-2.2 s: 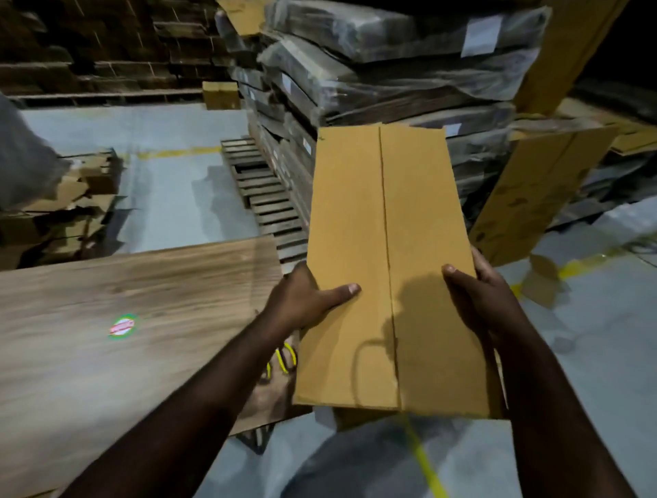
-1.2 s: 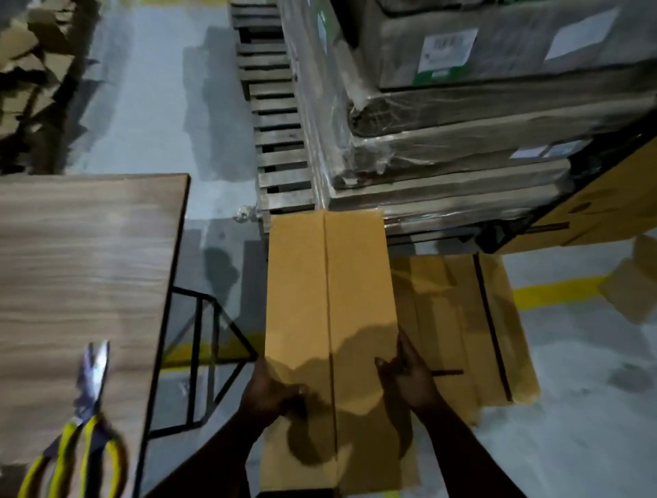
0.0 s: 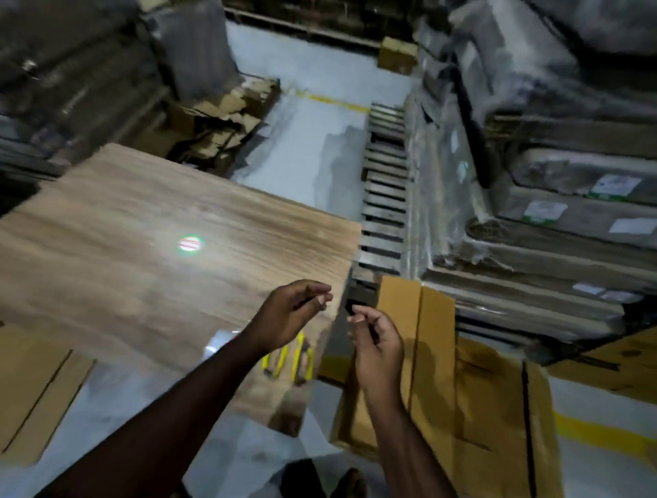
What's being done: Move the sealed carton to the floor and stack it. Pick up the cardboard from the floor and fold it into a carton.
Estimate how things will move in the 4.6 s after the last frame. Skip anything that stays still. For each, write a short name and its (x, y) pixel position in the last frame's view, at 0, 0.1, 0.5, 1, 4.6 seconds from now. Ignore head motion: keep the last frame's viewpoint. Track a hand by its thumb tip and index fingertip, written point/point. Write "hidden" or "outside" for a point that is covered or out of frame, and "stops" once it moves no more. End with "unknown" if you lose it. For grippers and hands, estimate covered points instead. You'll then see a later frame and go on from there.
foldable brown carton with black label: (36, 390) (36, 390) (36, 390) (36, 390) outside
left hand: (318, 304)/(327, 296) (249, 302)/(258, 294) outside outside outside
right hand: (359, 317)/(352, 311) (286, 318)/(276, 313) (43, 305)/(23, 299) outside outside

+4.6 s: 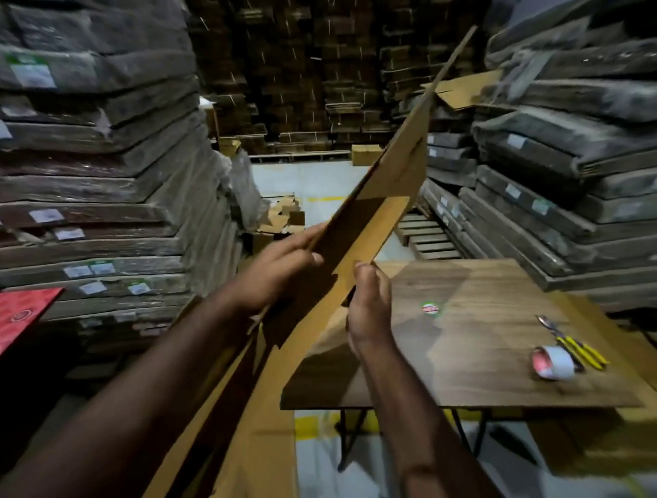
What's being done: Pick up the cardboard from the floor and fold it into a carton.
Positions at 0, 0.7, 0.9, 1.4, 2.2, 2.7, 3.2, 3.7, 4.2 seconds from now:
foldable brown carton with black label: (313, 287) (413, 241) (396, 225) (374, 220) (420, 230) (425, 251) (406, 269) (409, 255) (402, 260)
left hand: (323, 256)/(331, 231) (353, 163)/(354, 163) (354, 156)/(354, 153) (332, 194)/(294, 168) (336, 182)/(306, 180) (370, 248)/(350, 224) (354, 238)/(345, 228) (352, 225)/(347, 224) (340, 219)/(339, 216)
right hand: (356, 260)/(343, 268) (515, 241)/(551, 208) (446, 263)/(457, 248) (446, 231)/(451, 228) (495, 248)/(495, 245) (487, 242)/(487, 251) (501, 224)/(524, 206) (460, 246)/(457, 236) (444, 262)/(454, 248)

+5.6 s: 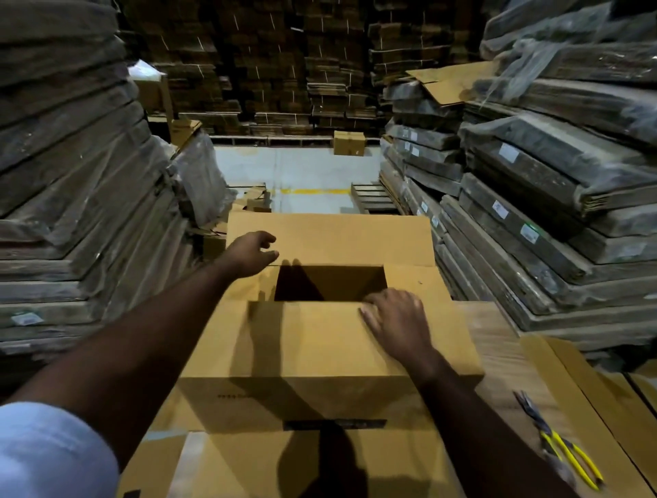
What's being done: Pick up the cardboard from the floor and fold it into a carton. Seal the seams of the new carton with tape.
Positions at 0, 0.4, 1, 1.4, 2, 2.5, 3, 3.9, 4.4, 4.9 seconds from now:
foldable brown carton with black label: (331, 334) (335, 334) (336, 342) (316, 333) (330, 344) (330, 346) (324, 346) (339, 335) stops
roll of clear tape: (560, 472) (560, 472) (560, 472) (560, 472) (550, 484) (543, 492) (551, 403) (291, 296) (277, 275) (281, 289)
left hand: (278, 252)/(272, 238) (317, 257)/(305, 218) (325, 265)/(325, 256) (386, 329)/(363, 299) (391, 332)/(370, 302) (392, 333)/(370, 304) (373, 325)/(367, 308) (281, 288)/(287, 285) (257, 278)/(263, 279) (240, 272)/(260, 291)
right hand: (363, 308)/(366, 303) (360, 312)/(361, 313) (369, 305)/(367, 304) (477, 330)/(472, 324) (517, 471)/(543, 479) (520, 451)/(526, 452) (549, 372)/(546, 377) (309, 281)/(321, 267) (289, 258)/(301, 274) (287, 302)/(292, 288)

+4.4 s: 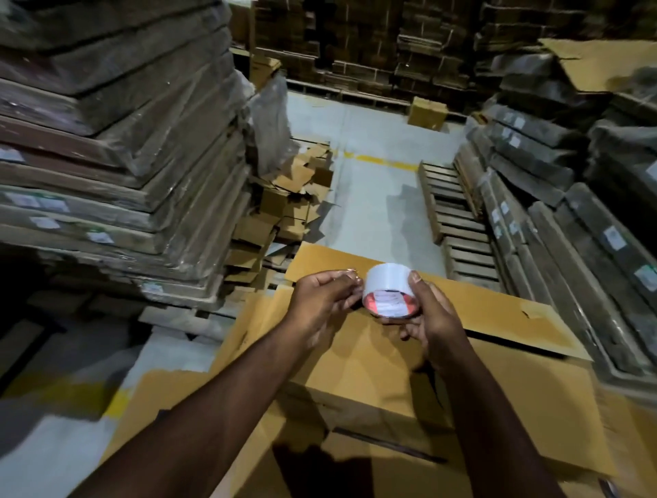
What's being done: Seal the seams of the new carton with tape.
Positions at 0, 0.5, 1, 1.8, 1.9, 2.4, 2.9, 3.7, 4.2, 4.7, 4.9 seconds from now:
roll of clear tape: (391, 292) (390, 306) (382, 300) (392, 314) (401, 308) (408, 287) (404, 282) (372, 299) (359, 302) stops
left hand: (354, 279)/(357, 279) (338, 269)/(351, 293) (343, 281)/(347, 282) (366, 305)/(356, 303) (362, 306)/(358, 305) (367, 295)/(371, 302) (370, 300)/(378, 299) (320, 276)/(312, 284) (283, 264)/(280, 278) (265, 288)/(265, 287) (270, 290)/(268, 293)
right hand: (412, 274)/(401, 283) (384, 317)/(389, 298) (372, 319)/(388, 303) (384, 318)/(393, 306) (392, 311)/(398, 297) (399, 294)/(400, 271) (389, 290)/(399, 267) (367, 312)/(380, 292) (353, 320)/(369, 291) (352, 314)/(356, 284) (351, 313)/(354, 283)

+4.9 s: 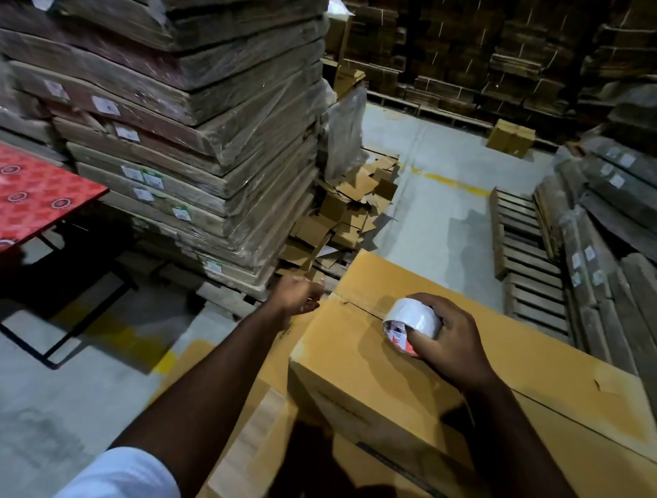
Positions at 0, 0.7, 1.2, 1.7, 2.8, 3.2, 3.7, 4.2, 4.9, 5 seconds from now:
foldable brown carton with black label: (462, 392) (462, 392) (462, 392) (462, 392) (454, 393) (443, 385) (438, 382) (435, 384) (424, 379) (425, 376)
roll of clear tape: (412, 325) (410, 326) (411, 327) (412, 325) (470, 349) (496, 369) (514, 380) (538, 389) (576, 408) (594, 420)
left hand: (323, 291)/(320, 293) (337, 298)/(336, 314) (327, 311)/(327, 318) (393, 333)/(387, 286) (439, 378)/(413, 310) (465, 394)/(440, 324) (505, 414)/(475, 340) (537, 434)/(505, 353) (584, 466)/(540, 376) (582, 462)/(537, 375)
right hand: (400, 332)/(409, 302) (407, 335)/(417, 299) (413, 334)/(418, 299) (413, 338)/(431, 306) (472, 363)/(485, 321) (508, 380)/(505, 333) (522, 392)/(530, 346) (554, 407)/(558, 362) (591, 425)/(597, 380) (621, 444)/(604, 386)

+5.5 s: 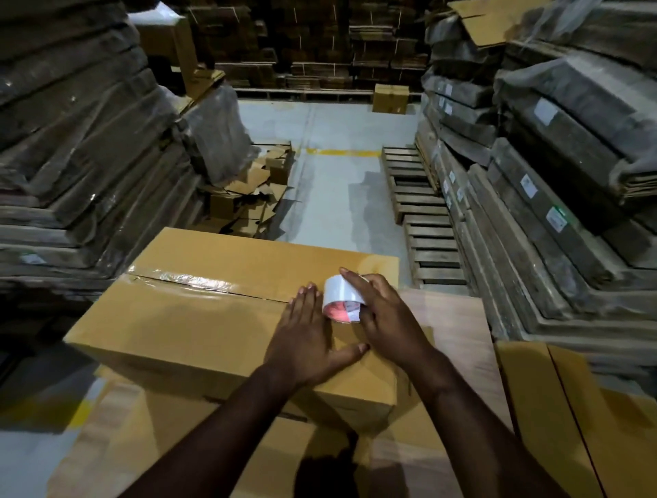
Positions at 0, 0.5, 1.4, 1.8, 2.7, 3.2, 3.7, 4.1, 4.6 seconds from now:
roll of clear tape: (344, 298) (373, 297) (417, 333) (417, 331) (426, 327) (414, 332) (416, 335) (430, 331) (425, 333)
left hand: (364, 342)/(321, 284) (381, 350)/(351, 286) (413, 352)/(399, 301) (406, 326)/(395, 288) (399, 308)/(389, 276) (405, 322)/(388, 278) (404, 322)/(385, 270) (401, 301)/(386, 272) (405, 310)/(385, 272)
right hand: (368, 308)/(345, 269) (388, 305)/(373, 273) (423, 335)/(422, 309) (423, 321)/(424, 319) (402, 326)/(401, 302) (427, 337)/(435, 330) (400, 332)/(430, 326) (402, 331)/(399, 306) (394, 333)/(395, 307)

